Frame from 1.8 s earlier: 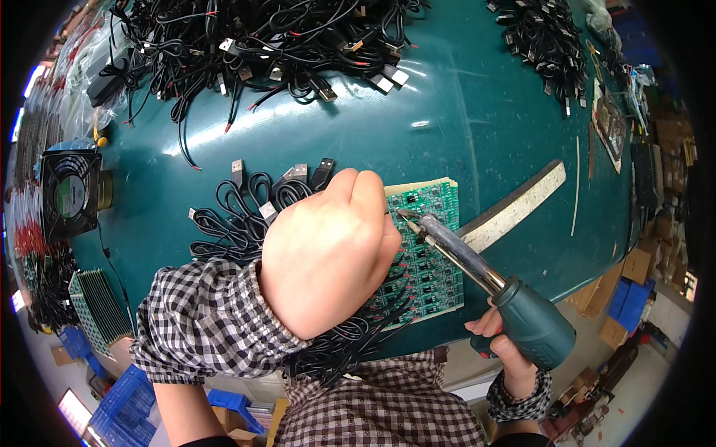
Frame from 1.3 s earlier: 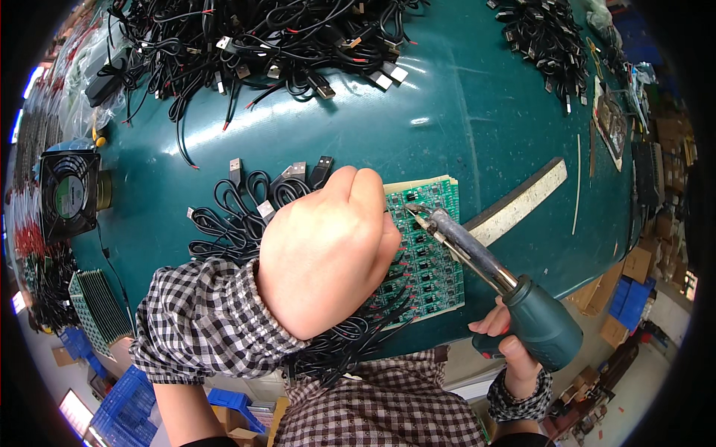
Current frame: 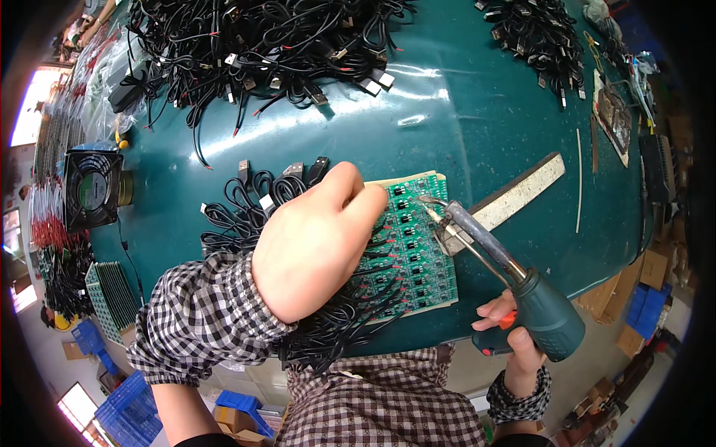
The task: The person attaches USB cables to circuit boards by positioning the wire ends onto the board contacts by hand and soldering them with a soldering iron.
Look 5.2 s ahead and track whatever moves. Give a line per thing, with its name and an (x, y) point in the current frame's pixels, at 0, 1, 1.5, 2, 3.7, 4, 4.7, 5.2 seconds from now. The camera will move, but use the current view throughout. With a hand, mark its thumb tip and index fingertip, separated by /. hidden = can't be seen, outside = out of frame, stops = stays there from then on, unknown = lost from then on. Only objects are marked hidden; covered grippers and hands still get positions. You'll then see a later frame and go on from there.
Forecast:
green soldering gun: (535, 295) (532, 297) (521, 305) (513, 308) (513, 308) (513, 307) (584, 224) (578, 219)
left hand: (366, 217)/(362, 206) (369, 221)/(364, 210) (369, 219)/(363, 211) (371, 218)/(365, 213) (372, 218)/(366, 216) (374, 218)/(368, 216) (328, 221)/(336, 187) (335, 42)/(333, 17)
right hand: (514, 332)/(503, 279) (512, 336)/(496, 296) (493, 344)/(495, 305) (472, 347)/(488, 304) (469, 349)/(488, 303) (471, 347)/(489, 303) (593, 242)/(562, 221) (586, 236)/(554, 218)

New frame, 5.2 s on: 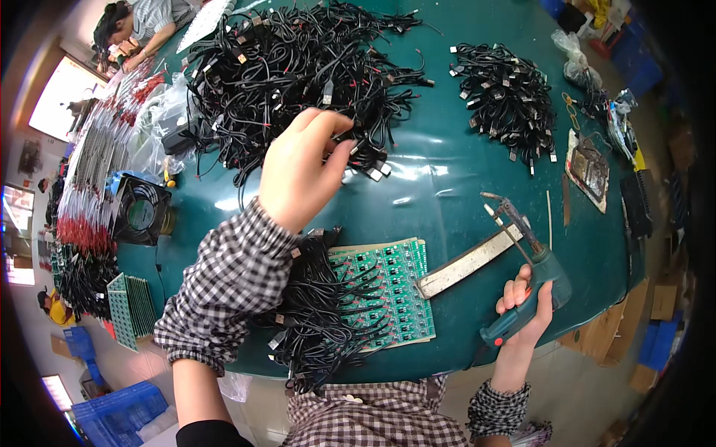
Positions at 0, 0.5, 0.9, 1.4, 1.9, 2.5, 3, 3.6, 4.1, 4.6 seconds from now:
green soldering gun: (545, 266) (543, 266) (545, 264) (544, 265) (546, 264) (545, 262) (508, 249) (469, 262) (479, 261) (494, 280)
black bundled USB cable: hidden (379, 196) (376, 267) (387, 238) (406, 199) (385, 194) stops
black bundled USB cable: hidden hidden hidden hidden hidden (379, 130) (374, 318) (394, 329) (407, 315) (410, 326)
left hand: (347, 142)/(346, 123) (354, 193)/(359, 182) (368, 247)/(377, 248) (405, 188)/(401, 184) (401, 193)/(402, 146) (387, 149)/(380, 131) (388, 328)/(380, 299) (384, 338)/(379, 332) (399, 325)/(392, 317) (402, 334)/(397, 328)
right hand: (553, 279)/(523, 269) (551, 277)/(522, 267) (551, 277)/(523, 266) (551, 277)/(523, 266) (553, 278)/(525, 268) (552, 275)/(524, 265) (440, 294)/(473, 242) (413, 318)/(439, 263) (424, 311)/(450, 263) (424, 321)/(450, 286)

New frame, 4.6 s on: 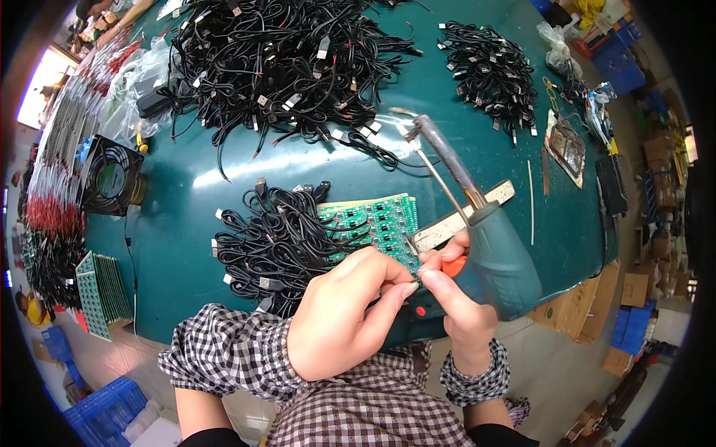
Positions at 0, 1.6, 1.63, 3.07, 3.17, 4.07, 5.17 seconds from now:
green soldering gun: (492, 231) (501, 263) (500, 263) (485, 280) (484, 280) (484, 281) (498, 274)
black bundled USB cable: (412, 280) (362, 210) (362, 210) (364, 209) (363, 209) (363, 209) (343, 212)
left hand: (405, 289)/(399, 283) (353, 211)/(346, 206) (352, 211)/(346, 206) (351, 211)/(346, 204) (350, 212)/(346, 205) (347, 213)/(345, 205) (353, 212)/(344, 211)
right hand: (424, 277)/(448, 239) (488, 290)/(474, 263) (487, 291)/(473, 265) (461, 308)/(462, 279) (458, 308)/(460, 280) (451, 312)/(460, 285) (482, 301)/(472, 268)

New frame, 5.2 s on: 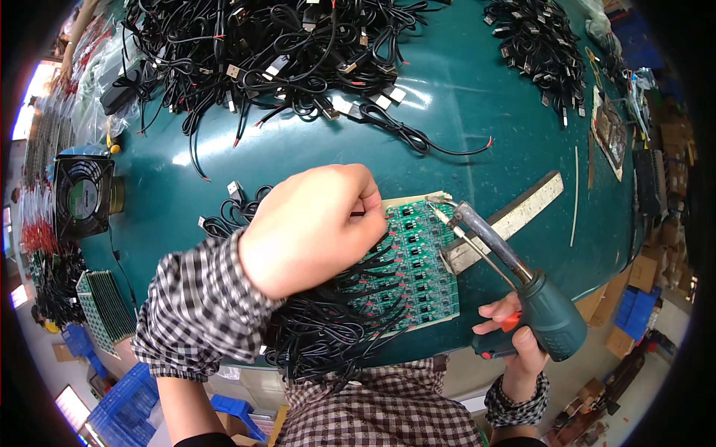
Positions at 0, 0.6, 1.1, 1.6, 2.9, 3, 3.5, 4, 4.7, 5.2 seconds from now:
green soldering gun: (540, 296) (537, 301) (534, 305) (521, 310) (520, 310) (520, 311) (515, 311) (524, 309) (518, 312) (516, 312)
black bundled USB cable: (358, 213) (357, 214) (368, 221) (373, 222) (369, 216) stops

